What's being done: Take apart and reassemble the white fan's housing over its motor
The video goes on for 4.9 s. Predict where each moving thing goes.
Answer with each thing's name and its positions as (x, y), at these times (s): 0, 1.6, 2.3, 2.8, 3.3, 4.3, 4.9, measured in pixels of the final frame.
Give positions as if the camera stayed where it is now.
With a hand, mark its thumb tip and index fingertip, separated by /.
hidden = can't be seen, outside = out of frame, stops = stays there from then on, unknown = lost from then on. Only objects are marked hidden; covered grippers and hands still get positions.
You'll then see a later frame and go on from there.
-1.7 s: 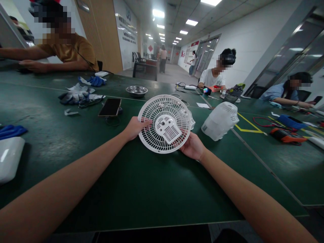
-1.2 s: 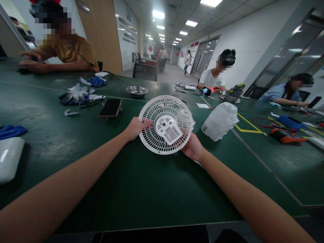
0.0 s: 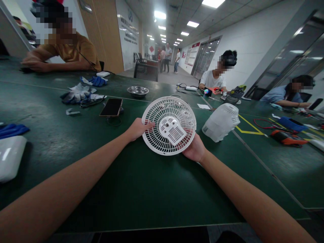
white fan grille with motor: (169, 126) (168, 136) (167, 137) stops
left hand: (155, 124)/(155, 124) (149, 112)/(156, 123) (156, 122)/(155, 124) stops

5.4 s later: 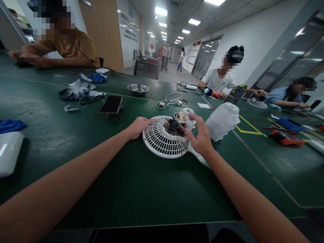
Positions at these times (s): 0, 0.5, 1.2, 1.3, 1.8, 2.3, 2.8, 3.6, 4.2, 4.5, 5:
left hand: (156, 119)/(154, 123) (154, 120)/(153, 122) (155, 121)/(157, 117) stops
right hand: (186, 129)/(188, 113) (189, 128)/(196, 114) (188, 129)/(197, 115) (188, 130)/(196, 115) (182, 134)/(181, 118) (176, 137)/(174, 120) (176, 136)/(175, 119) (178, 136)/(176, 122) (178, 136)/(177, 118) (178, 135)/(176, 120) (191, 125)/(195, 111)

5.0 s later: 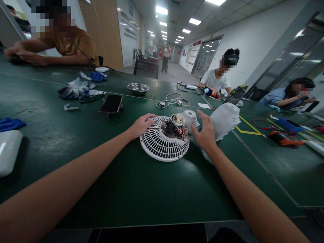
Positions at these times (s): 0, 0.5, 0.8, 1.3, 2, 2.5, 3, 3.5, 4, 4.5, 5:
white vented motor cover: (190, 120) (190, 115) (190, 112) (177, 118) (176, 121) (177, 121) (178, 124) (178, 124) (178, 125) (180, 122) (178, 124)

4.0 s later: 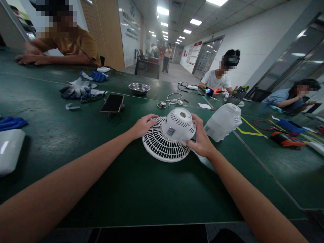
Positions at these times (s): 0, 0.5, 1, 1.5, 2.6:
left hand: (156, 120)/(159, 118) (157, 121)/(159, 118) (156, 120)/(159, 118) (156, 121)/(159, 118) (171, 138)/(170, 125)
right hand: (183, 141)/(190, 114) (180, 135)/(189, 115) (179, 138)/(186, 118) (182, 135)/(189, 118) (181, 139)/(183, 119)

